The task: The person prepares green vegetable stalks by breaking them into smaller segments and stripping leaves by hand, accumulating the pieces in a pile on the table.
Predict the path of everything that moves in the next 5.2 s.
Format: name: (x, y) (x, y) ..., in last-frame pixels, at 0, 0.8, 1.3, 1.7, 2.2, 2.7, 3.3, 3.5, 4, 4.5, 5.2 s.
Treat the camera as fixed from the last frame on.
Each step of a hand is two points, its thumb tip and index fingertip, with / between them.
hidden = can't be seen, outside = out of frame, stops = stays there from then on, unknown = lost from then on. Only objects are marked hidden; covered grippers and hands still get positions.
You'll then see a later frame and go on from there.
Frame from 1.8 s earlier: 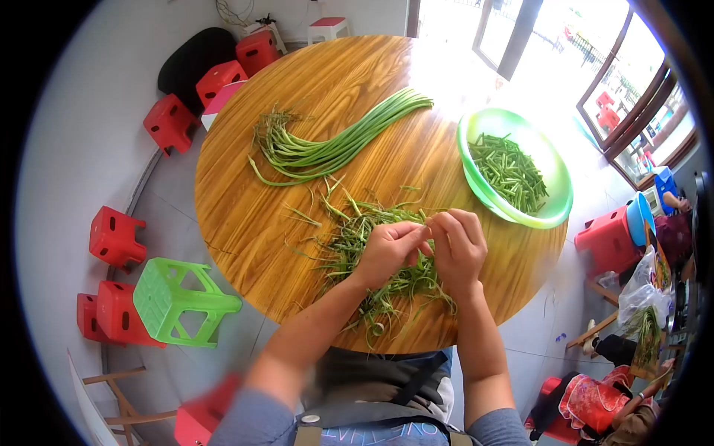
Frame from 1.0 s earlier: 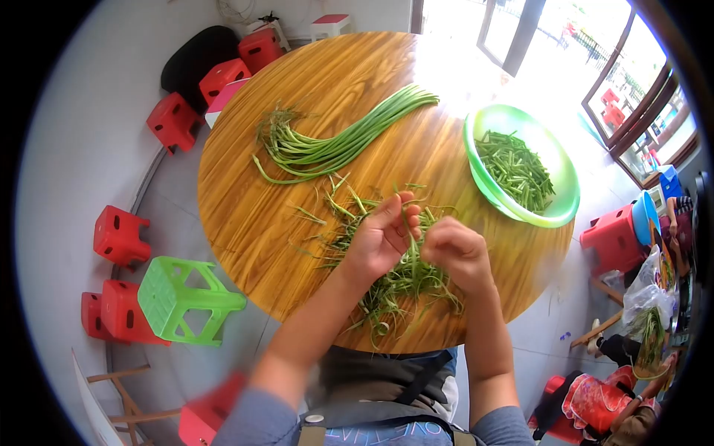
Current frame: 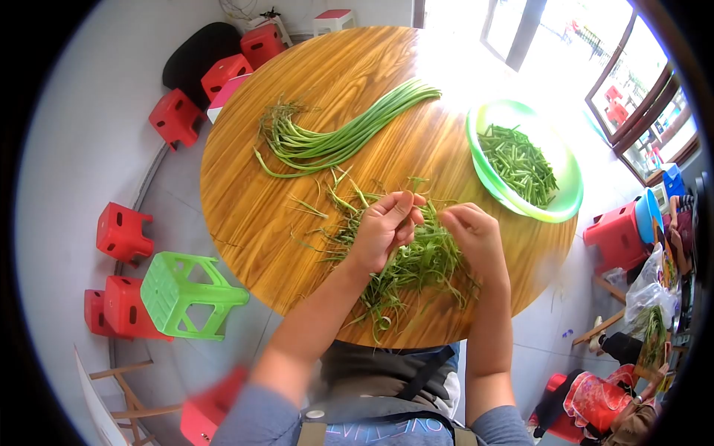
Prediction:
green garlic scape: (399, 236) (446, 230) (442, 227) (438, 218) (411, 218) (427, 211) (428, 212) (444, 225) (439, 218) (437, 214) (379, 206)
left hand: (404, 194)/(419, 202) (443, 235)/(446, 235) (434, 237)/(441, 229) (428, 228)/(432, 229) (405, 210)/(414, 216) (428, 217)/(430, 224) (433, 227)/(431, 230) (439, 234)/(443, 225) (440, 229)/(441, 224) (434, 227)/(435, 220) (358, 174)/(369, 167)
right hand: (446, 213)/(446, 208) (456, 205)/(454, 205) (442, 208)/(435, 211) (456, 202)/(447, 203) (425, 224)/(424, 220) (438, 214)/(437, 207) (436, 217)/(435, 207) (474, 206)/(474, 195) (448, 218)/(446, 200) (444, 216)/(446, 213) (447, 236)/(445, 240)

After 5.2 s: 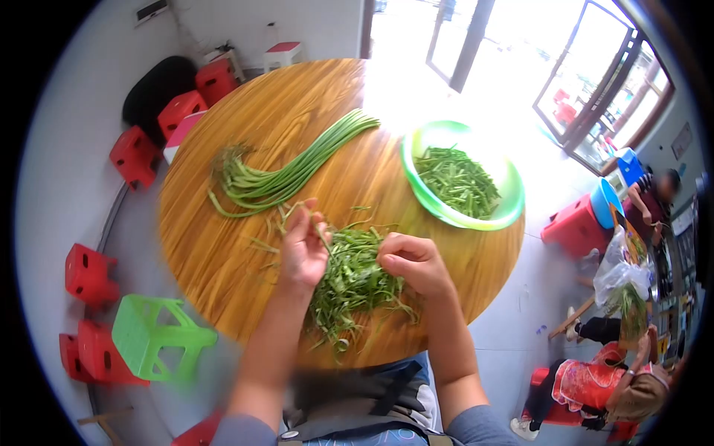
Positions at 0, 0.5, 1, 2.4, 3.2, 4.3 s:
green garlic scape: (322, 237) (346, 244) (365, 235) (370, 236) hidden hidden
left hand: (301, 209)/(311, 202) (339, 224)/(348, 228) (362, 235)/(361, 239) (367, 241)/(380, 243) (325, 184)/(319, 182) (307, 295)/(314, 280)
right hand: (384, 257)/(383, 261) (378, 241)/(382, 241) (373, 238)/(367, 235) (409, 217)/(412, 211) (396, 219)/(400, 212) (398, 218)/(386, 213)

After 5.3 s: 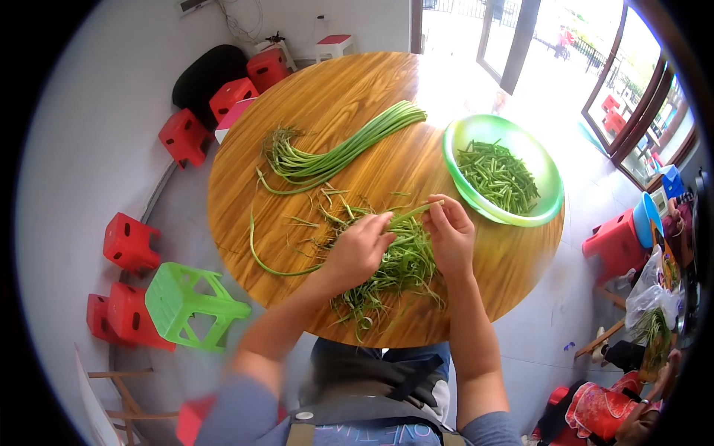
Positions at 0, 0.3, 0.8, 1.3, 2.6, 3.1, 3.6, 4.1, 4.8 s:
green garlic scape: (316, 269) (320, 276) (328, 270) (325, 268) (298, 283) (297, 285) (288, 289) (288, 287) (316, 275)
left hand: (391, 236)/(391, 218) (411, 224)/(412, 221) (406, 227)/(405, 218) (407, 229)/(407, 224) (392, 207)/(402, 209) (389, 204)/(403, 208) (383, 199)/(396, 209) (388, 214)/(399, 212) (400, 226)/(400, 232)
right hand: (437, 203)/(431, 195) (442, 202)/(429, 198) (434, 205)/(428, 200) (434, 207)/(425, 211) (402, 226)/(403, 217) (404, 225)/(403, 223) (403, 261)/(405, 260) (409, 234)/(412, 222) (419, 214)/(421, 207)

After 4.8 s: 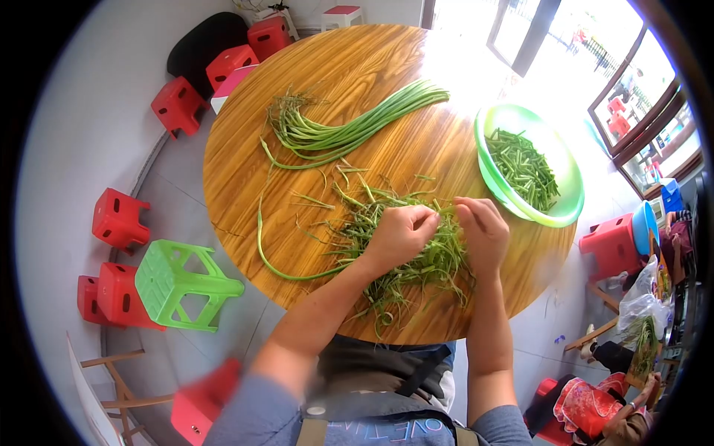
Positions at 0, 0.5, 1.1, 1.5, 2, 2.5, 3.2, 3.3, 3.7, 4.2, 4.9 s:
green garlic scape: (337, 269) (342, 265) (319, 282) (318, 282) (316, 282) (319, 280) (327, 272) (325, 274) (321, 275) stops
left hand: (435, 217)/(432, 223) (449, 226)/(450, 217) (439, 217)/(447, 225) (434, 207)/(442, 218) (417, 190)/(429, 193) (434, 205)/(435, 198) (418, 191)/(422, 193) (412, 184)/(417, 185) (431, 199)/(439, 196) (420, 186)/(430, 192) (435, 211)/(446, 215)
right hand: (459, 207)/(460, 199) (462, 202)/(464, 188) (460, 208)/(463, 195) (449, 215)/(452, 212) (423, 259)/(424, 255) (457, 208)/(456, 196) (430, 256)/(427, 251) (425, 268)/(426, 267) (445, 223)/(448, 216) (455, 218)/(465, 207) (464, 203)/(470, 182)

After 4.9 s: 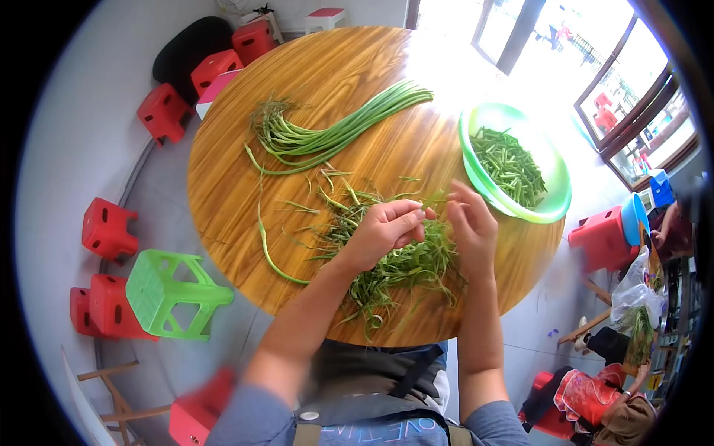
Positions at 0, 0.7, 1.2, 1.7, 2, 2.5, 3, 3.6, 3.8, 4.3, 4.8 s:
green garlic scape: (305, 282) (318, 275) (309, 278) (305, 278) (309, 278) (287, 288) (297, 291) (300, 288) (297, 282) (291, 297) (389, 224)
left hand: (420, 213)/(431, 216) (417, 218)/(418, 228) (422, 218)/(428, 234) (422, 217)/(435, 220) (420, 211)/(430, 220) (395, 188)/(410, 185) (427, 223)/(435, 229) (416, 210)/(423, 225) (400, 193)/(418, 200) (425, 223)/(435, 227) (386, 183)/(400, 181)
right hand: (449, 204)/(454, 182) (427, 220)/(429, 205) (433, 217)/(441, 210) (482, 196)/(484, 184) (437, 214)/(439, 209) (423, 236)/(421, 225) (452, 203)/(452, 195) (434, 219)/(440, 210) (436, 229)/(439, 221) (447, 206)/(447, 202) (426, 253)/(433, 249)

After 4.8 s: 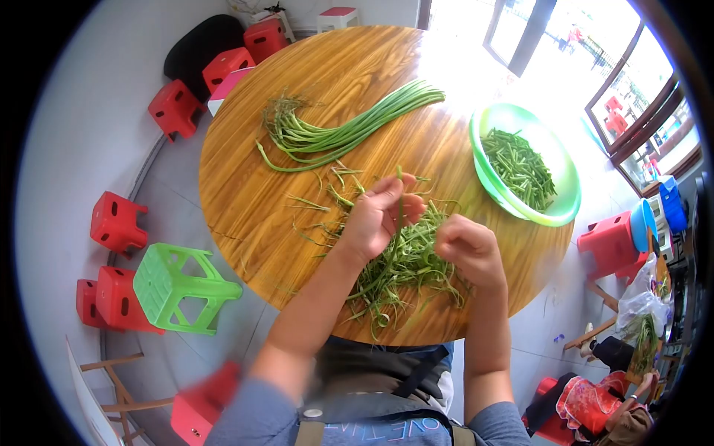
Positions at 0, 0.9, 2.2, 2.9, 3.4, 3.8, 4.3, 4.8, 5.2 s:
green garlic scape: (398, 223) (328, 273) (327, 267) (417, 233) (402, 192) (413, 198) (346, 254) (354, 252) (353, 252)
left hand: (396, 182)/(411, 180) (441, 230)/(446, 238) (433, 216)/(444, 218) (420, 204)/(432, 209) (397, 183)/(413, 180) (412, 192)/(423, 192) (437, 223)/(445, 223) (433, 218)/(438, 220) (415, 199)/(421, 200)
right hand: (434, 252)/(441, 248) (459, 206)/(455, 201) (486, 196)/(493, 184) (434, 222)/(438, 216) (435, 263)/(433, 253) (430, 244)/(428, 231) (464, 201)/(457, 198) (465, 200)/(458, 202) (426, 221)/(425, 219)

